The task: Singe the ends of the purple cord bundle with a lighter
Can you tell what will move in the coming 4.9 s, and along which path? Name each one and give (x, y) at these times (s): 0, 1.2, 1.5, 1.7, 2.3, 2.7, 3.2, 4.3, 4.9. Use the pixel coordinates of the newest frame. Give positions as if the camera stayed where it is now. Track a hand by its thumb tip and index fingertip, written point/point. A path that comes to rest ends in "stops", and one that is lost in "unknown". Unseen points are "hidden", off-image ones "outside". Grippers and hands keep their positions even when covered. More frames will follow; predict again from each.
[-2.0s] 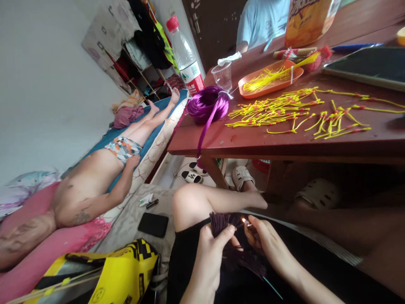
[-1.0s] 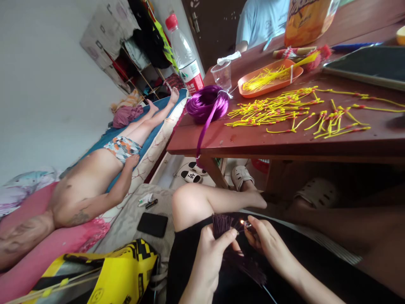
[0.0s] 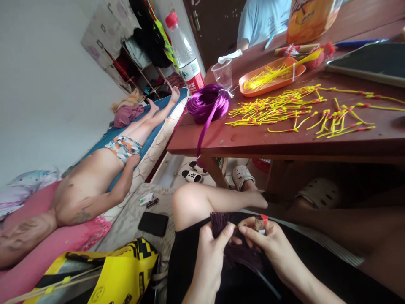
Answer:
dark purple cord bundle: (233, 250) (231, 252) (232, 258) (233, 259) (233, 259) (235, 259) (236, 256) (237, 248) (240, 248)
lighter with red button: (261, 225) (253, 231) (253, 229) (252, 229) (250, 231) (250, 231) (260, 227) (264, 223) (264, 224)
left hand: (233, 224)/(236, 228) (234, 226)/(237, 237) (237, 231)/(238, 248) (238, 234)/(240, 250) (238, 233)/(240, 248) (240, 235)/(241, 249) (242, 234)/(244, 247) (241, 230)/(244, 227) (241, 230)/(242, 231)
right hand: (239, 226)/(241, 236) (235, 236)/(243, 244) (250, 216)/(256, 242) (248, 216)/(262, 242) (247, 217)/(260, 244) (247, 216)/(261, 244) (238, 231)/(239, 236) (240, 227)/(240, 230) (239, 226)/(239, 229)

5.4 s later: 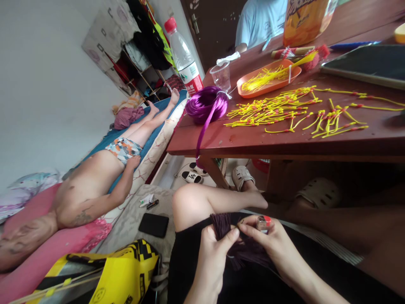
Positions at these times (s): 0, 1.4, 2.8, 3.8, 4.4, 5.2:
lighter with red button: (264, 224) (252, 227) (252, 222) (259, 224) stops
left hand: (239, 228)/(241, 230) (235, 228)/(236, 234) (229, 223)/(233, 222) (246, 233)/(249, 223) (239, 229)/(242, 231) (237, 227)/(239, 228)
right hand: (240, 225)/(241, 231) (249, 214)/(261, 240) (242, 225)/(241, 225) (239, 228)/(242, 235) (240, 225)/(242, 232) (240, 224)/(239, 229)

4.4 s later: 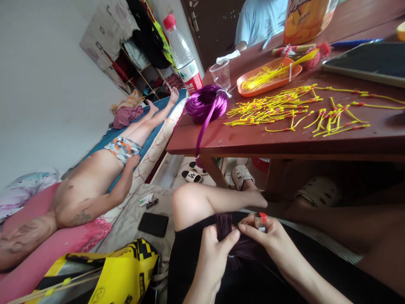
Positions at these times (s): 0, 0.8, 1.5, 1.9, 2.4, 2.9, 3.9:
dark purple cord bundle: (239, 247) (236, 245) (233, 245) (236, 244) (237, 245) (238, 242) (237, 236)
lighter with red button: (260, 221) (259, 221) (259, 220) (253, 223) (254, 223) (251, 224) (251, 225)
left hand: (238, 228)/(241, 230) (236, 227)/(238, 228) (233, 227)/(234, 226) (234, 228)/(235, 229) (237, 230)/(238, 231) (236, 229)/(238, 230) (232, 227)/(233, 225)
right hand: (240, 225)/(242, 232) (239, 223)/(239, 229) (253, 209)/(253, 230) (251, 211)/(263, 237) (251, 209)/(263, 236) (249, 212)/(262, 238) (248, 213)/(263, 238)

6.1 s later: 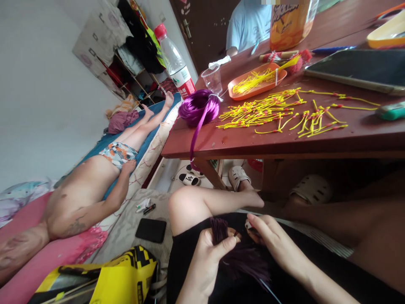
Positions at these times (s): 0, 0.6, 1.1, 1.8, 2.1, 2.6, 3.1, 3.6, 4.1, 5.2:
lighter with red button: (250, 227) (249, 228) (252, 226) (250, 228) (248, 241) (252, 233) (256, 226) (257, 226) (258, 225) (249, 227)
left hand: (237, 238)/(238, 233) (237, 238)/(239, 232) (236, 234)/(238, 232) (247, 238)/(247, 226) (228, 228)/(232, 228) (225, 227)/(233, 238) (242, 242)/(244, 238) (240, 235)/(240, 228) (234, 231)/(238, 231) (228, 229)/(231, 232)
right hand: (247, 212)/(261, 239) (245, 214)/(260, 241) (234, 232)/(235, 235) (233, 233)/(242, 242) (234, 239)/(236, 248) (235, 235)/(243, 246) (233, 230)/(240, 239) (234, 228)/(238, 238) (235, 227)/(239, 237) (245, 214)/(259, 242)

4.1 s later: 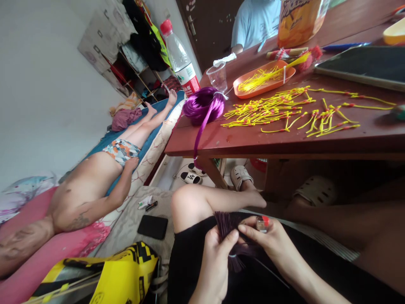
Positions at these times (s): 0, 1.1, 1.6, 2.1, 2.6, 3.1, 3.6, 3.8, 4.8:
lighter with red button: (262, 224) (252, 225) (252, 225) (251, 225) (251, 225) (257, 222) (262, 214) (258, 223) (261, 219)
left hand: (237, 229)/(241, 229) (231, 227)/(234, 230) (232, 228)/(234, 232) (236, 230)/(238, 234) (237, 231)/(240, 237) (240, 231)/(242, 223) (237, 230)/(242, 236) (245, 235)/(247, 232) (236, 228)/(239, 234)
right hand: (238, 225)/(242, 235) (249, 213)/(262, 241) (249, 213)/(260, 239) (250, 212)/(261, 239) (249, 212)/(262, 239) (239, 230)/(243, 239) (243, 222)/(245, 226) (239, 229)/(245, 234) (242, 226)/(242, 230)

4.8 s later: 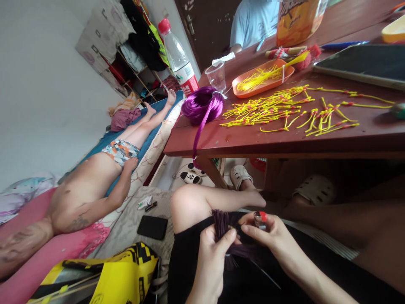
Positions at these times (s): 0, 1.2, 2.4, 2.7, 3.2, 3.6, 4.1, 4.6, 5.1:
lighter with red button: (260, 220) (254, 223) (252, 228) (250, 228) (249, 227) (250, 226) (255, 220) (252, 218) (256, 223)
right hand: (241, 226)/(242, 230) (251, 211)/(252, 237) (248, 215)/(260, 241) (248, 217)/(258, 242) (248, 216)/(256, 240) (250, 215)/(258, 239) (239, 227)/(237, 224) (238, 224)/(241, 228) (235, 228)/(241, 241)

